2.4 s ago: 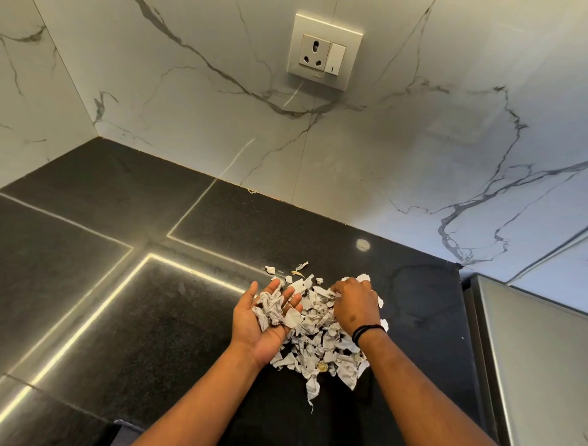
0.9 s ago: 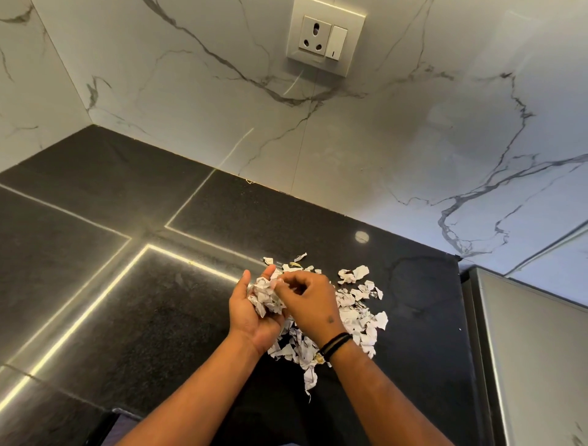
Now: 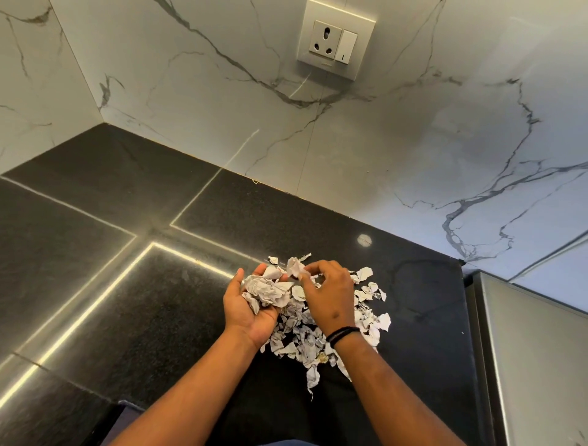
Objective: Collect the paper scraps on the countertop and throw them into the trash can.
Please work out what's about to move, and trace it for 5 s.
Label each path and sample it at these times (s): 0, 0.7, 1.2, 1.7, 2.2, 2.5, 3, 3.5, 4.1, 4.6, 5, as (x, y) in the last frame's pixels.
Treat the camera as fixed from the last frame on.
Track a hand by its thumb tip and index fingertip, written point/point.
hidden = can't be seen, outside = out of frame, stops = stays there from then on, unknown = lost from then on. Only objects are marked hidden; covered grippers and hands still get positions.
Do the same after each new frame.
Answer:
handful of paper scraps: (266, 290) (299, 300) (254, 418) outside outside outside outside outside outside hidden hidden
left hand: (245, 269)/(270, 266) (276, 279)/(301, 271) (213, 405)/(247, 381) outside outside outside outside outside outside outside (263, 393)/(235, 365)
right hand: (301, 271)/(303, 273) (340, 279)/(341, 266) (277, 366)/(260, 352) outside outside outside outside outside outside outside (302, 367)/(299, 371)

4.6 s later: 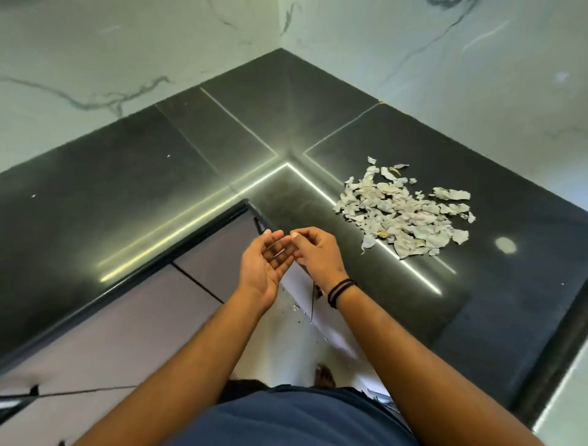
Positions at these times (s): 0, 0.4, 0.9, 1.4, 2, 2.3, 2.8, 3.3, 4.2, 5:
pile of paper scraps: (401, 211) (401, 211) (412, 224) (414, 222) (375, 219) (372, 216) (376, 208) (374, 198) (367, 161) (374, 143)
left hand: (271, 234)/(286, 236) (327, 228)/(314, 207) (350, 220)/(353, 185) (351, 220)/(343, 175) (353, 221)/(346, 173) (352, 221)/(346, 174) (352, 221)/(345, 175) (351, 221)/(345, 174) (350, 209)/(343, 173) (325, 170)/(341, 185)
right hand: (293, 235)/(288, 238) (361, 218)/(357, 219) (361, 176)/(368, 169) (359, 182)/(362, 176) (389, 181)/(397, 177) (378, 180)/(390, 173) (412, 199)/(431, 195) (401, 224)/(435, 218) (378, 217)/(388, 215) (385, 216)/(386, 216)

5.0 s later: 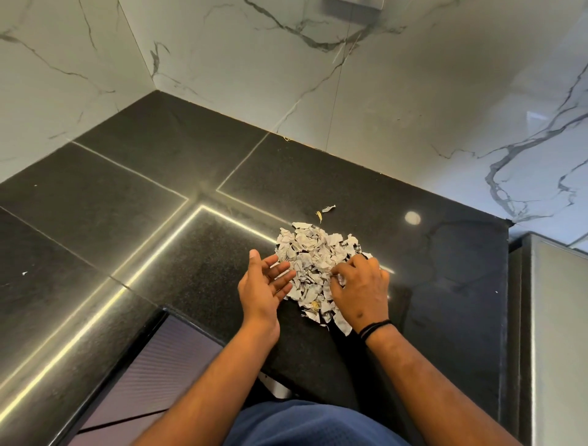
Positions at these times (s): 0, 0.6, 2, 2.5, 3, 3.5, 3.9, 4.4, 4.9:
handful of paper scraps: hidden (269, 271) (278, 283) (294, 283) (258, 277) (254, 279) (215, 285) (227, 295) (202, 298)
left hand: (255, 253)/(278, 260) (266, 257)/(286, 257) (267, 262)/(289, 263) (280, 259)/(306, 260) (241, 257)/(264, 253) (231, 256)/(259, 253) (196, 266)/(220, 258) (207, 271)/(236, 264) (192, 280)/(203, 270)
right hand: (334, 277)/(334, 278) (358, 263)/(354, 260) (327, 301)/(332, 292) (300, 286)/(297, 268) (302, 313)/(302, 297) (273, 282)/(258, 260) (267, 295)/(260, 288) (229, 276)/(222, 270) (245, 289)/(244, 290)

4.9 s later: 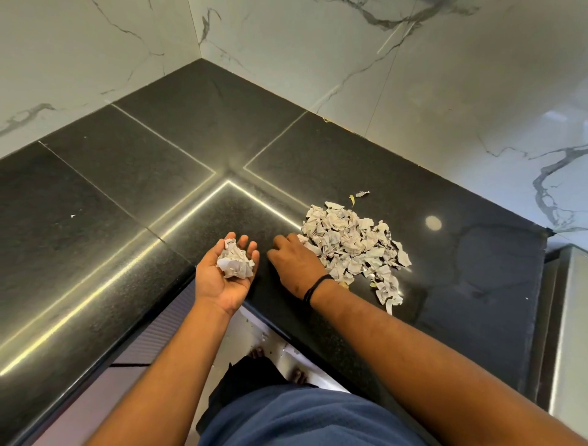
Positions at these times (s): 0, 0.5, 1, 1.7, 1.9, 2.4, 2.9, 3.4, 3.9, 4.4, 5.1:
handful of paper scraps: (234, 260) (242, 258) (257, 258) (286, 266) (280, 265) (289, 263) (299, 260) (279, 252) (281, 255) (281, 254) (295, 256)
left hand: (226, 242)/(238, 234) (238, 237)/(246, 230) (247, 240)/(262, 233) (276, 241)/(293, 237) (270, 242)/(284, 237) (280, 240)/(296, 237) (288, 241)/(302, 232) (265, 234)/(279, 225) (267, 236)/(282, 229) (272, 234)/(287, 226) (285, 236)/(301, 228)
right hand: (274, 259)/(272, 259) (243, 257)/(235, 252) (320, 273)/(319, 266) (323, 244)/(319, 232) (346, 266)/(355, 247) (346, 247)/(341, 243) (334, 248)/(314, 229) (313, 281)/(316, 255) (321, 255)/(316, 251) (301, 249)/(299, 236) (363, 250)/(359, 249)

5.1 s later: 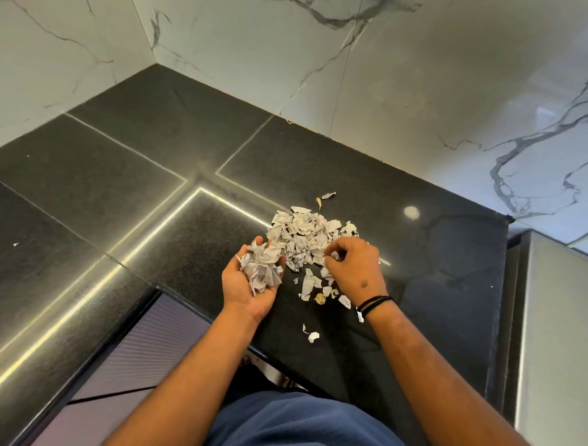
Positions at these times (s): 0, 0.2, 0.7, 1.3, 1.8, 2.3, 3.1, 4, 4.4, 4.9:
handful of paper scraps: (261, 268) (273, 269) (260, 269) (252, 279) (215, 291) outside outside outside outside hidden
left hand: (249, 247)/(265, 238) (262, 250)/(280, 241) (247, 246)/(266, 239) (238, 256)/(256, 250) (201, 268)/(220, 259) outside/(6, 438) outside outside outside (209, 435)/(225, 419)
right hand: (330, 255)/(325, 254) (285, 251)/(283, 246) (321, 230)/(316, 226) (310, 270)/(307, 272) (221, 299)/(224, 296) outside/(41, 414) outside outside outside (227, 403)/(222, 418)

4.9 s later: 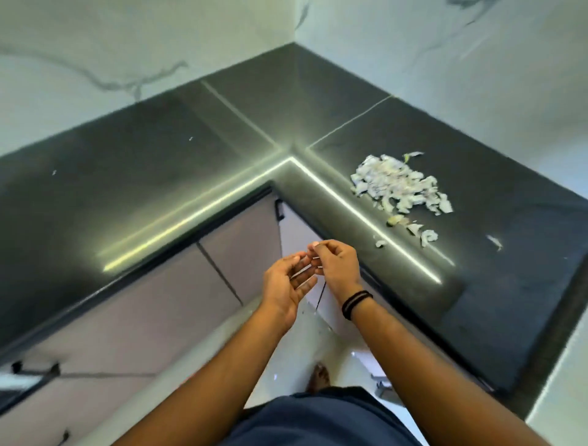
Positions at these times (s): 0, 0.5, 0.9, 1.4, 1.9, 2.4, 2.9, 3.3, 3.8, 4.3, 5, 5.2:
pile of paper scraps: (397, 188) (397, 188) (396, 178) (391, 169) (408, 129) stops
handful of paper scraps: hidden hidden hidden hidden (363, 154) (338, 155) (341, 157) (324, 159) (333, 156) (338, 163) (345, 168) (350, 170)
left hand: (298, 262)/(310, 258) (378, 253)/(377, 241) (376, 202)/(374, 200) (365, 164)/(366, 166) (360, 140)/(376, 150) (339, 144)/(352, 148) (343, 142)/(356, 144) (326, 145)/(340, 147) (331, 141)/(344, 140) (338, 146)/(352, 149) (347, 151)/(359, 153) (351, 151)/(364, 154)
right hand: (315, 246)/(309, 256) (411, 236)/(438, 232) (391, 204)/(410, 186) (394, 184)/(398, 183) (373, 155)/(366, 147) (371, 164)/(371, 165) (368, 144)/(365, 134) (359, 165)/(360, 165) (358, 156)/(362, 148) (375, 171)/(367, 172) (377, 154)/(371, 146) (375, 137)/(378, 116)

